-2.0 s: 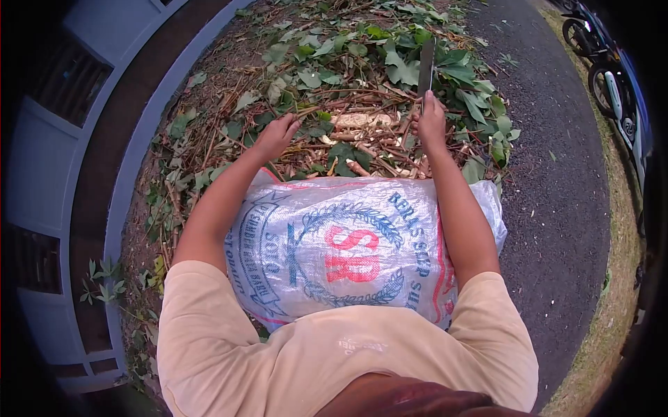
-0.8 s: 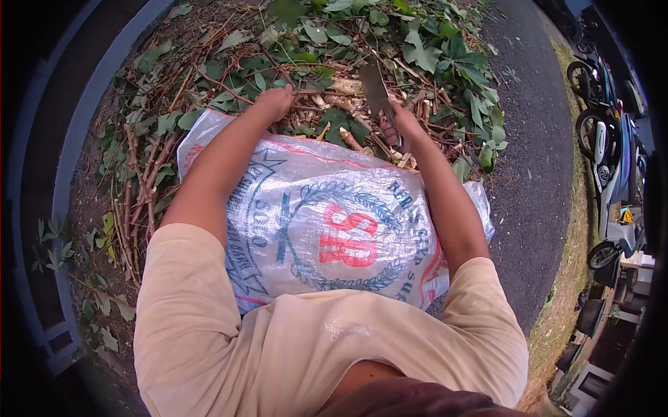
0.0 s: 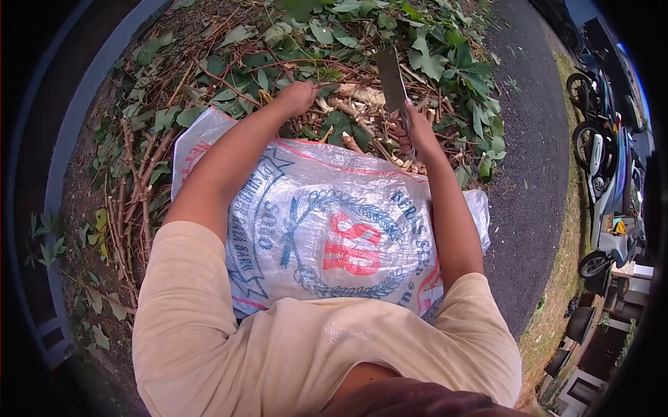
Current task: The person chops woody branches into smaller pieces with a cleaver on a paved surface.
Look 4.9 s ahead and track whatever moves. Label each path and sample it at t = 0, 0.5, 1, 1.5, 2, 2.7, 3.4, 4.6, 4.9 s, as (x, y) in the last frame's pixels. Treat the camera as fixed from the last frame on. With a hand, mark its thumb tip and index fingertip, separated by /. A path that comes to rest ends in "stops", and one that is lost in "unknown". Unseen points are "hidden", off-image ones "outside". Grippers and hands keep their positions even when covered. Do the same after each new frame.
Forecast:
steel cleaver: (391, 80) (371, 94) (416, 57) (383, 90) (423, 68) (372, 92) (406, 56) (379, 114) (379, 113)
thin brown stick: (326, 85) (324, 103) (322, 95) (327, 93) (358, 67) (328, 76) hidden hidden hidden
left hand: (317, 91)/(306, 93) (312, 114)/(304, 115) (297, 104)/(296, 102) (314, 91)/(303, 93) (340, 80)/(335, 80) (316, 105)/(315, 93) (311, 99)/(310, 97) (305, 106)/(302, 102) outside
right hand: (408, 103)/(396, 121) (386, 114)/(387, 127) (404, 100)/(395, 113) (398, 106)/(392, 124) (432, 94)/(416, 106) (386, 111)/(387, 122) (418, 101)/(409, 110) (399, 127)/(401, 134) (398, 126)/(402, 138)

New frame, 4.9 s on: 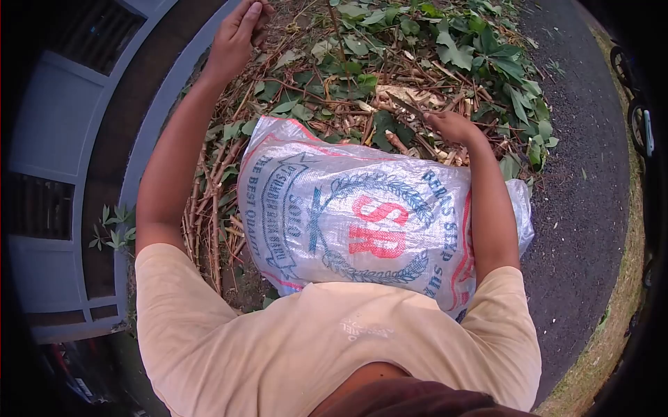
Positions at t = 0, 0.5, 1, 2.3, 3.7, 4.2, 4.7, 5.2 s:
steel cleaver: (407, 106) (414, 102) (421, 98) (431, 88) (422, 61) (406, 60) (416, 44) (405, 49)
thin reddish stick: hidden hidden hidden (380, 91) (401, 103) (378, 78) (393, 87) (385, 91)

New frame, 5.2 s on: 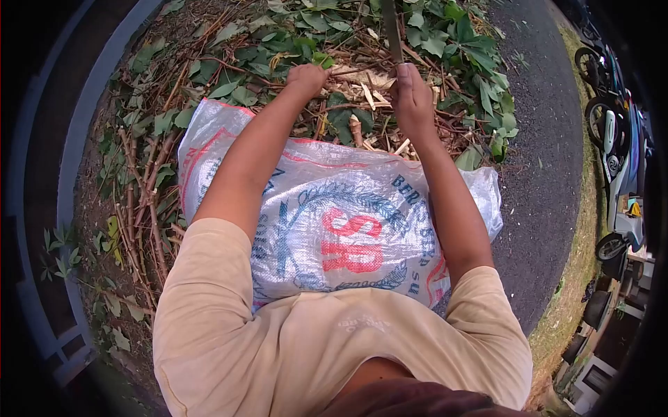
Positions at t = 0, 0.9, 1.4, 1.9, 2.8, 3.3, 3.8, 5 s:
steel cleaver: (392, 33) (470, 48) (491, 54) (484, 61) (379, 64) (420, 52) (460, 45) (380, 39)
left hand: (330, 71)/(314, 75) (367, 58)/(383, 42) (356, 2)/outside outside (241, 78)/(245, 67) unknown
right hand: (401, 72)/(393, 85) (471, 70)/(450, 79) (492, 73)/(470, 76) (483, 77)/(463, 82) (400, 89)/(397, 104) unknown

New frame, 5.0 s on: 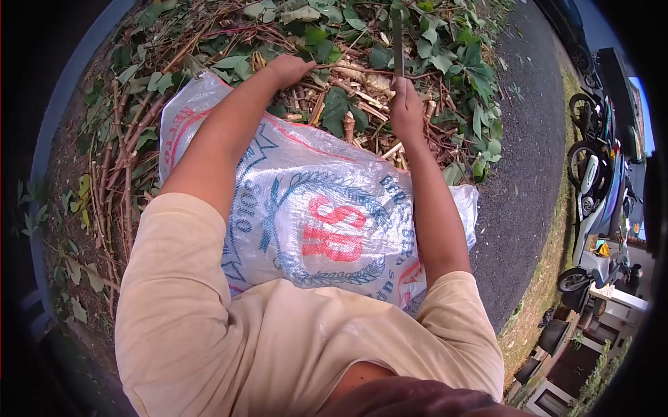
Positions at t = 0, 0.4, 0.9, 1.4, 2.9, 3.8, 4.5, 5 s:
steel cleaver: (398, 46) (408, 34) (409, 55) (382, 81) (500, 86) (424, 62) (391, 87) (386, 93)
thick forked branch: hidden hidden hidden hidden hidden (90, 317) (90, 317) (66, 295)
long slender twig: (350, 68) (340, 70) (342, 63) (334, 71) hidden hidden hidden hidden
left hand: (302, 75)/(309, 69) (301, 73)/(311, 68) (309, 70)/(311, 63) (303, 75)/(302, 68) outside (117, 150)/(116, 150) (110, 211)/(102, 207) unknown
right hand: (400, 81)/(395, 92) (416, 76)/(401, 90) (420, 82)/(405, 99) (386, 94)/(378, 115) (496, 99)/(477, 99) (439, 94)/(434, 111) (413, 113)/(408, 129) (409, 117)/(404, 131)

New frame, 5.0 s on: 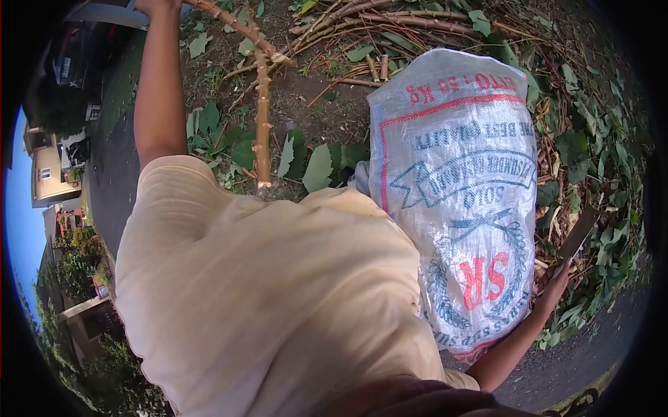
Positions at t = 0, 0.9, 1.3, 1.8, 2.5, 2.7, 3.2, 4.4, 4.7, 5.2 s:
steel cleaver: (578, 234) (584, 245) (591, 250) (600, 270) (594, 260) (590, 255) (599, 254) (594, 221) (635, 242) (620, 236)
thick forked branch: (224, 19) (346, 13) outside hidden (582, 146) (568, 136) (585, 144) (560, 128) (566, 133) (576, 111)
left hand: outside (306, 16)/(321, 12) outside unknown
right hand: (570, 261)/(558, 264) (573, 269)/(560, 272) (576, 272)/(562, 277) (583, 283)/(570, 280) (579, 276)/(564, 275) (572, 272)/(557, 274) (576, 272)/(563, 270) (587, 243)/(569, 248) (615, 255)/(602, 245) (605, 258)/(589, 250)

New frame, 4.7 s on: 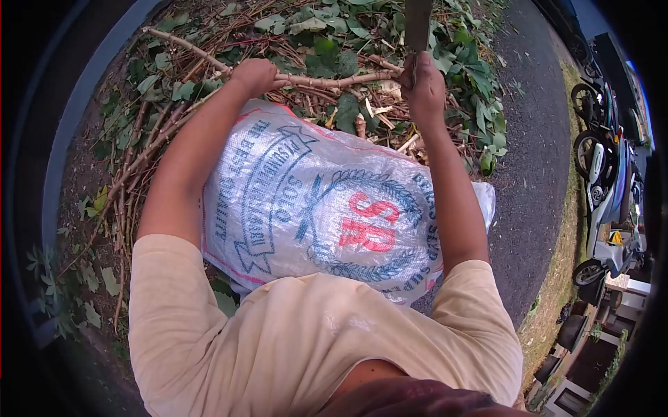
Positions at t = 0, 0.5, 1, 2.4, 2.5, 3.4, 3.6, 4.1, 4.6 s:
steel cleaver: (417, 26) (409, 44) (450, 73) (381, 84) (381, 80) (386, 81) (426, 19) (385, 78) (370, 82)
thick forked branch: (276, 78) (248, 62) (336, 76) (318, 92) (316, 89) (315, 92) (317, 91) (315, 92) (313, 95)
left hand: (287, 85)/(265, 81) (273, 64)/(251, 65) (336, 84)/(333, 72) (351, 85)/(341, 84) (351, 86)/(340, 84) (349, 87)/(336, 85) (348, 92)/(336, 89) (332, 93)/(333, 90) (332, 94)/(329, 91)
right hand: (418, 60)/(401, 74) (423, 70)/(406, 88) (454, 91)/(435, 101) (395, 97)/(393, 113) (394, 91)/(393, 113) (403, 83)/(393, 101) (437, 48)/(419, 67) (401, 81)/(390, 99) (381, 95)/(380, 115)

